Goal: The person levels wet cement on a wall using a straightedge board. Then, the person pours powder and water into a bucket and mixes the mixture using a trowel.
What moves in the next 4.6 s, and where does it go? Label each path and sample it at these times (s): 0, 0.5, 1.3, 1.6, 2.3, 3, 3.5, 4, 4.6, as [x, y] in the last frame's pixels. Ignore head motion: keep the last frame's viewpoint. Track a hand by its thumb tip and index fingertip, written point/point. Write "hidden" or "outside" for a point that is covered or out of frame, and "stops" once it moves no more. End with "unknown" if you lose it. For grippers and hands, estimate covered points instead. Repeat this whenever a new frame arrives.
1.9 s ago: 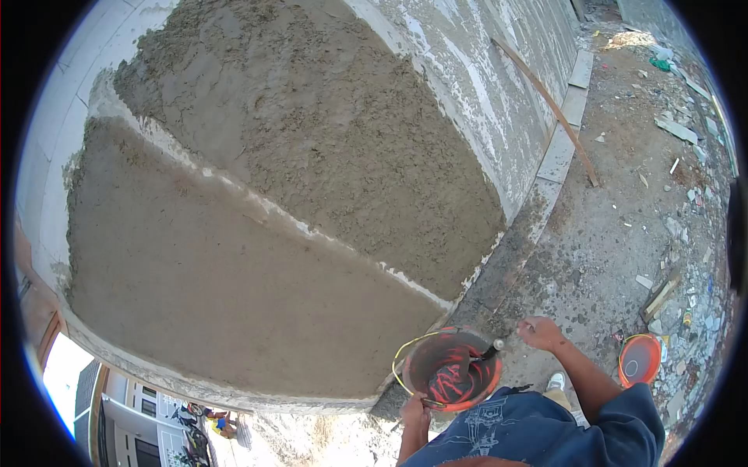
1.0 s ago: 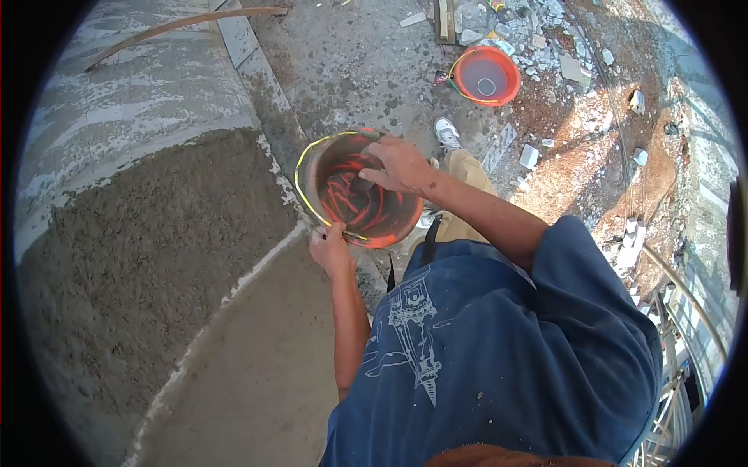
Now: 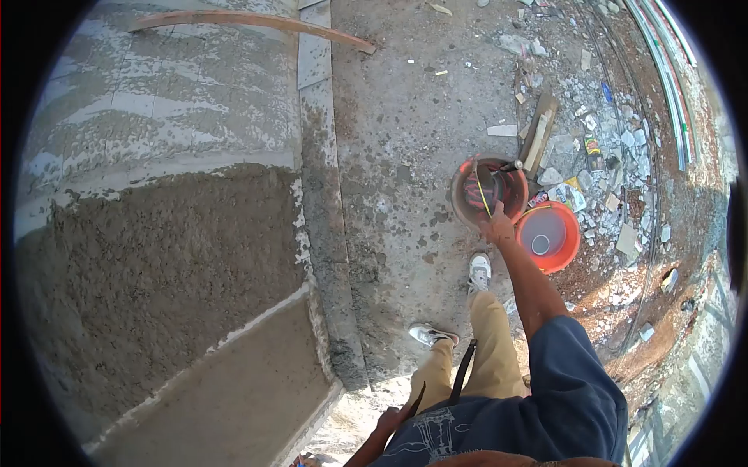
cement-stained orange bucket with trowel: [489, 193] [490, 176] [490, 176] hidden hidden hidden hidden hidden hidden
long reddish wooden straightedge board: [257, 20] [257, 20] [257, 20] [257, 20] [265, 22] outside [216, 54] [264, 140] [251, 214]
left hand: [407, 402]/[398, 407] [384, 360]/[388, 365] [263, 262]/[282, 267] [255, 227]/[276, 235] [229, 166]/[257, 172] [226, 194]/[250, 195] [213, 222]/[225, 187] [179, 301]/[179, 279] [168, 349]/[173, 332]
right hand: [482, 223]/[496, 205] [495, 250]/[496, 248] [425, 175]/[440, 183] [363, 109]/[378, 121] [159, 28]/[161, 12] [122, 12]/[129, 9] unknown

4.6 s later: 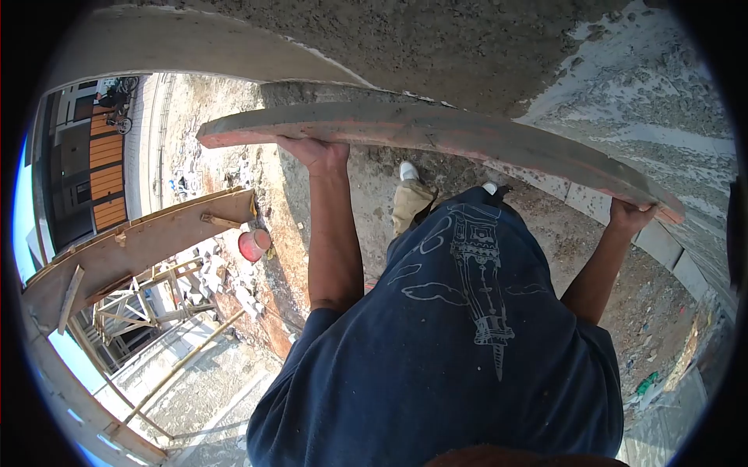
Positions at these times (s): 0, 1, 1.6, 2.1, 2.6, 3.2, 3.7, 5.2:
long reddish wooden straightedge board: [456, 132] [448, 128] [450, 116] [456, 110] [445, 111] [463, 112] [467, 102] [460, 113]
left hand: [269, 127]/[297, 95] [337, 99]/[355, 89] [371, 95]/[382, 94] [375, 91]/[383, 94] [360, 88]/[372, 87] [373, 86]/[382, 84] [372, 81]/[381, 80] [380, 90]/[389, 89]
right hand: [657, 207]/[647, 177] [565, 161]/[556, 149] [525, 139]/[520, 137] [532, 131]/[527, 126] [512, 131]/[503, 131] [538, 136]/[536, 132] [552, 134]/[552, 125] [543, 134]/[544, 131]

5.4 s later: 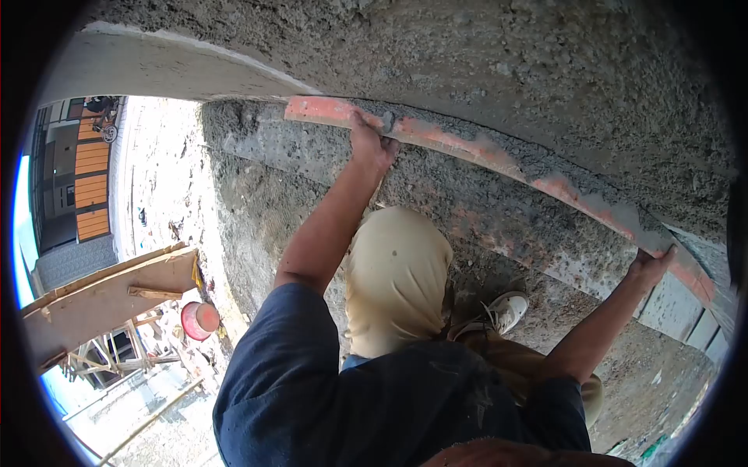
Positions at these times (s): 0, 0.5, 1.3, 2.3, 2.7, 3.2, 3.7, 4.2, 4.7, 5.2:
long reddish wooden straightedge board: [514, 166] [512, 170] [498, 161] [499, 161] [506, 162] [495, 198] [530, 170] [598, 186] [555, 171] [674, 221]
left hand: [351, 113]/[374, 115] [371, 115]/[393, 124] [330, 104]/[350, 107] [314, 98]/[333, 86] [342, 80]/[374, 81] [348, 149]/[358, 153] [288, 94]/[306, 90] [322, 81]/[344, 75] [259, 90]/[277, 86] [357, 75]/[376, 65]
right hand: [672, 245]/[666, 235] [657, 242]/[651, 234] [668, 247]/[662, 232] [674, 249]/[669, 234] [681, 255]/[677, 243] [646, 240]/[636, 249] [617, 221]/[610, 215] [702, 273]/[698, 264] [647, 231]/[651, 256] unknown

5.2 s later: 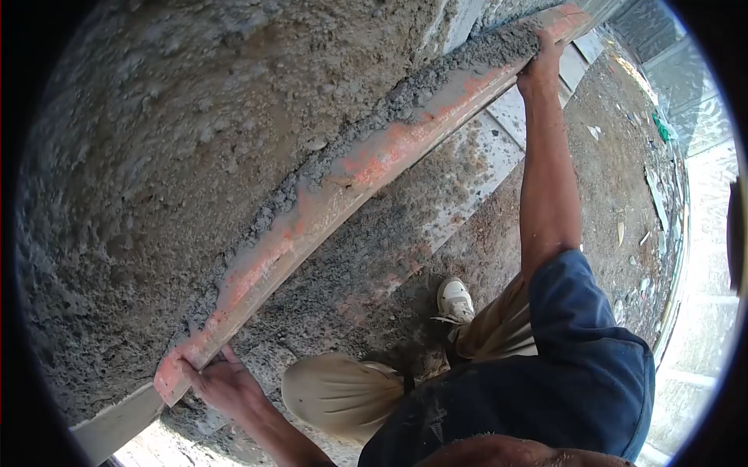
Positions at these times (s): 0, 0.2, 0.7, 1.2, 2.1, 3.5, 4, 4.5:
long reddish wooden straightedge board: [351, 175] [347, 197] [351, 192] [338, 201] [241, 275] [252, 282] [247, 288] [329, 244]
left hand: [179, 361]/[181, 339] [176, 369]/[180, 350] [177, 371]/[181, 356] [175, 363]/[179, 344] [171, 376]/[174, 352] [165, 379]/[171, 366] [160, 394]/[163, 379] [181, 397]/[185, 381]
right hand: [537, 30]/[550, 28] [501, 63]/[524, 60] [465, 91]/[505, 89] [518, 45]/[547, 49] [487, 45]/[503, 50] [469, 80]/[474, 77] [502, 63]/[512, 73] [463, 124]/[472, 115]

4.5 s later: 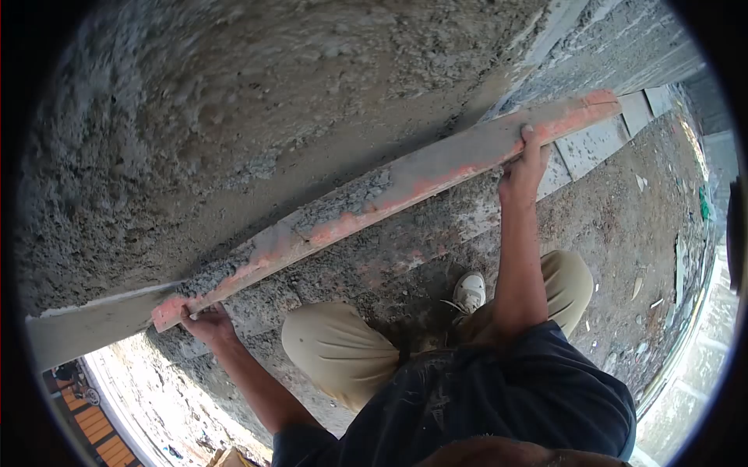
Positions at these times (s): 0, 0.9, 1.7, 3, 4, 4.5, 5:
long reddish wooden straightedge board: [380, 196] [427, 101] [487, 40] [260, 164] [225, 207] [272, 127] [346, 237]
left hand: [180, 309]/[189, 295] [166, 274]/[176, 259] [137, 291]/[146, 277] [132, 290]/[145, 267] [118, 314]/[132, 288] [93, 283]/[129, 258] [218, 300]/[230, 294]
right hand: [527, 128]/[535, 124] [650, 28]/[642, 27] unknown

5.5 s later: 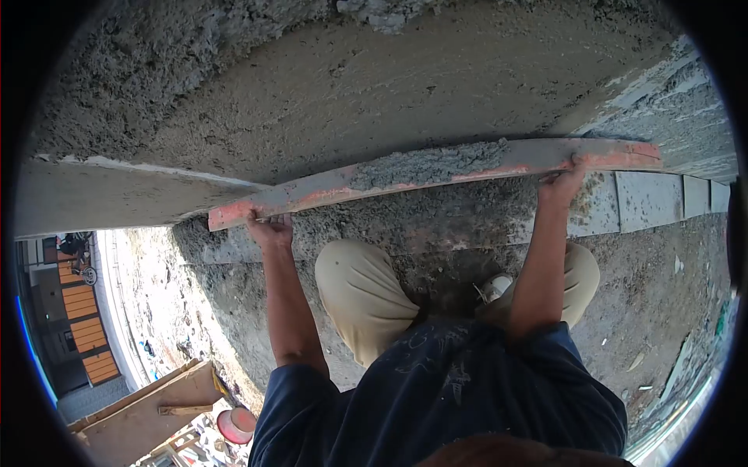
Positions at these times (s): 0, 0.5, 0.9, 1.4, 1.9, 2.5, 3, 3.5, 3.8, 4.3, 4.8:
long reddish wooden straightedge board: [427, 170] [425, 164] [519, 75] [435, 125] [448, 117] [535, 80] [598, 39] hidden hidden hidden hidden
left hand: [248, 210]/[263, 201] [255, 195]/[264, 186] [152, 167]/[167, 151] [151, 190]/[167, 183] [128, 193]/[148, 189] [111, 176]/[138, 169] [100, 169]/[128, 157] [97, 153]/[118, 138] [77, 144]/[99, 125] unknown
right hand: [576, 154]/[570, 148] [568, 149]/[557, 143] [695, 99]/[677, 96] [652, 75]/[634, 93] [677, 97]/[644, 91] unknown

